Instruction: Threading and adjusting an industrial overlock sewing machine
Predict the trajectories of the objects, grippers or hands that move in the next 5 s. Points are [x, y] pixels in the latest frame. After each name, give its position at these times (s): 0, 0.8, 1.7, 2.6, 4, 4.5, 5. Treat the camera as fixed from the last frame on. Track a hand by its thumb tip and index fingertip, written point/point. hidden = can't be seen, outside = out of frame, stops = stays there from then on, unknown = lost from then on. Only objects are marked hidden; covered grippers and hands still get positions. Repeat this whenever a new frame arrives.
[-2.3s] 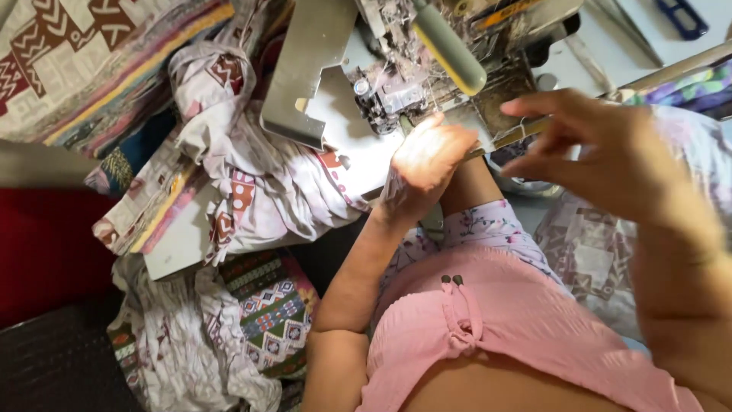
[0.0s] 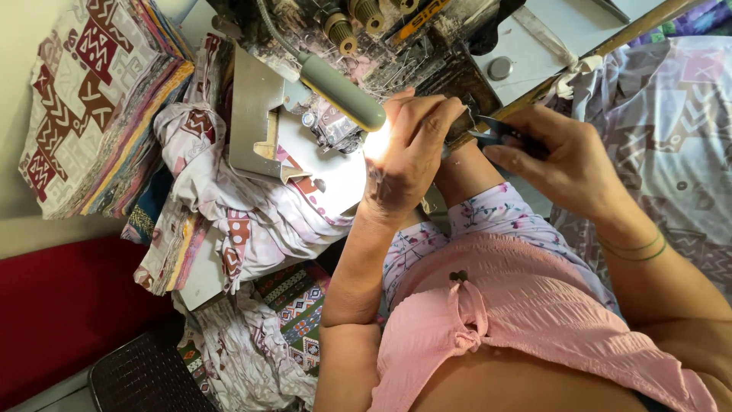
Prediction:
long metal tweezers: [612, 9] [612, 9] [612, 9] [612, 9] hidden [498, 194] [491, 169]
white sewing thread: [471, 118] [427, 132] [389, 123] [384, 124] [401, 127] [408, 132] [396, 122]
left hand: [435, 111]/[456, 101] [417, 135]/[416, 133] [396, 135]/[393, 128] [366, 137]/[349, 134] [400, 143]/[399, 140] [402, 139]/[407, 139] [389, 138]/[393, 134]
right hand: [493, 157]/[499, 142] [501, 27]/[510, 3] [403, 164]/[380, 112] [392, 121]/[396, 134] unknown

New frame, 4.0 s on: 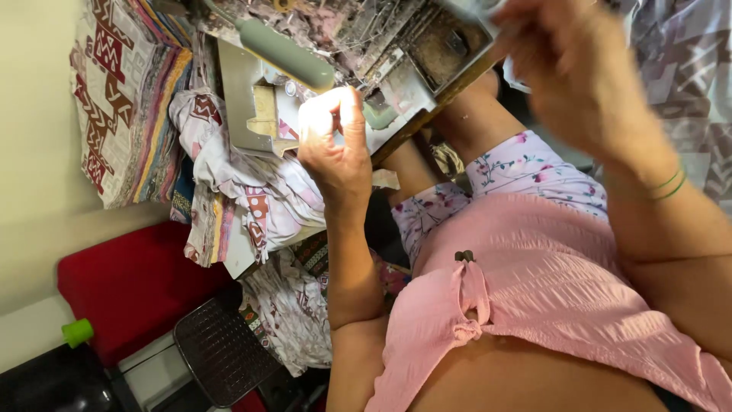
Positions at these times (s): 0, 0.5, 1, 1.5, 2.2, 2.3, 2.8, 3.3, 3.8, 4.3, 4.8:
long metal tweezers: hidden [443, 147] [433, 115] [425, 122] [409, 113] [409, 115] [405, 86] [382, 99] [325, 152] [275, 173] [292, 146]
white sewing thread: [350, 82] [365, 87] [354, 78] [357, 81] [353, 77] [352, 78] [353, 44] hidden hidden hidden hidden
left hand: [349, 100]/[352, 97] [358, 95]/[368, 95] [347, 96]/[355, 92] [354, 93]/[365, 90] [352, 91]/[357, 87] [352, 92]/[358, 89] [341, 127]/[357, 140] [331, 126]/[350, 152] [318, 133]/[339, 155] [309, 139]/[317, 167] [305, 142]/[310, 171]

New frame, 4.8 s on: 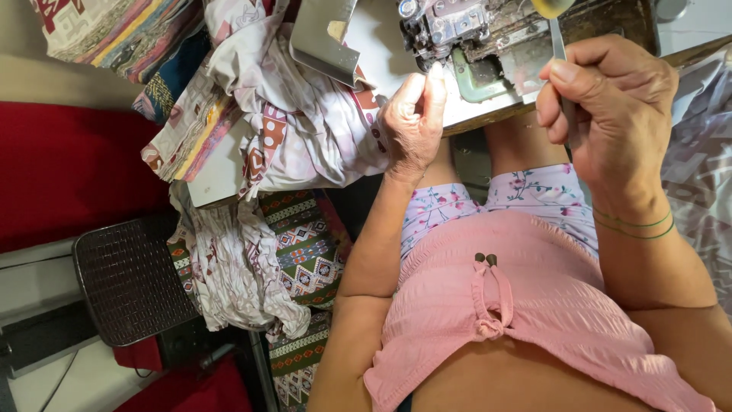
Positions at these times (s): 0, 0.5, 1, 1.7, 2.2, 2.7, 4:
long metal tweezers: [560, 59] [534, 73] [507, 83] [571, 58] [586, 49] [581, 43] [563, 38]
left hand: [435, 74]/[418, 113] [433, 73]/[417, 112] [439, 72]/[423, 110] [455, 71]/[450, 104] [469, 67]/[474, 102] [463, 76]/[464, 106] [462, 94]/[461, 110]
right hand: [557, 65]/[554, 76] [531, 80]/[529, 89] [509, 89]/[508, 101] [562, 44]/[558, 58] [578, 36]/[580, 52] [577, 34]/[576, 48] [562, 30]/[562, 45]

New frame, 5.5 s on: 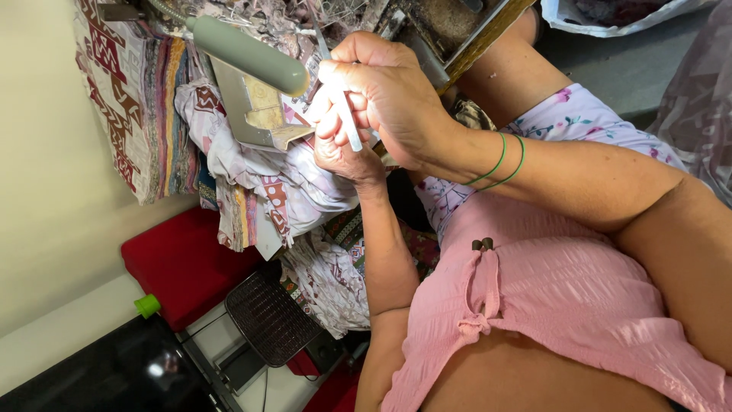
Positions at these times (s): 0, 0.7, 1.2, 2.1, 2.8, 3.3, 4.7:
left hand: [350, 129]/[362, 137] [344, 129]/[363, 139] [344, 129]/[363, 138] [348, 131]/[362, 134] [348, 127]/[362, 126] [350, 125]/[362, 128] [348, 125]/[353, 106]

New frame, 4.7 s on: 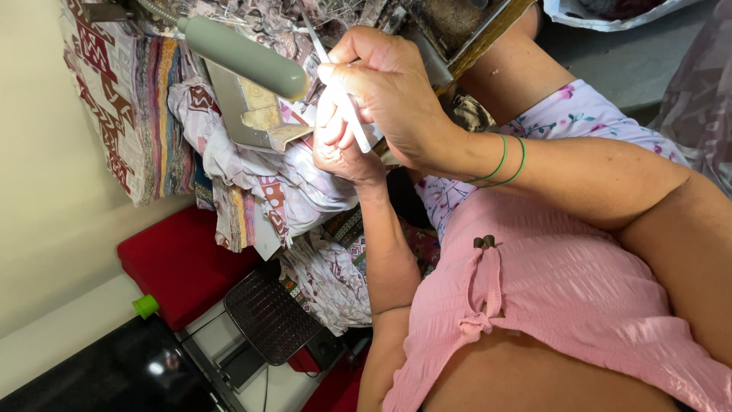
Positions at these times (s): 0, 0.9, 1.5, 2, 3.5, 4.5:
long metal tweezers: [334, 78] [335, 77] [335, 76] [338, 77] [341, 79] [385, 95]
left hand: [346, 124]/[350, 104] [353, 121]/[353, 107] [352, 117]/[366, 114] [353, 117]/[349, 114] [341, 122]/[351, 137] [309, 133]/[301, 120]
right hand: [329, 77]/[331, 84] [331, 73]/[338, 87] [333, 75]/[337, 87] [334, 76]/[341, 89] [334, 75]/[341, 91] [376, 103]/[392, 121]

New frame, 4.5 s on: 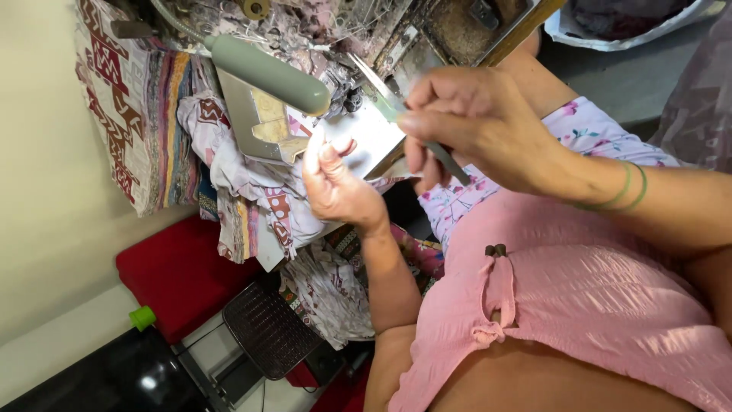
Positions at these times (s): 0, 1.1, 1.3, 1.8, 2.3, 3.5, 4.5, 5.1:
long metal tweezers: [406, 114] [371, 95] [376, 102] [409, 125] [429, 134] [400, 75] [352, 89] [355, 94]
left hand: [324, 148]/[316, 135] [345, 143]/[357, 147] [333, 151]/[345, 145] [358, 76]/[322, 66] [332, 52]/[336, 50] [306, 70]/[268, 112] [347, 97]/[309, 93] [337, 103]/[330, 102]
right hand: [398, 122]/[412, 139] [360, 87]/[368, 106] [365, 92]/[378, 108] [401, 124]/[414, 138] [430, 137]/[430, 151] [365, 95]/[388, 117] [377, 51]/[333, 83] [380, 61]/[336, 89]

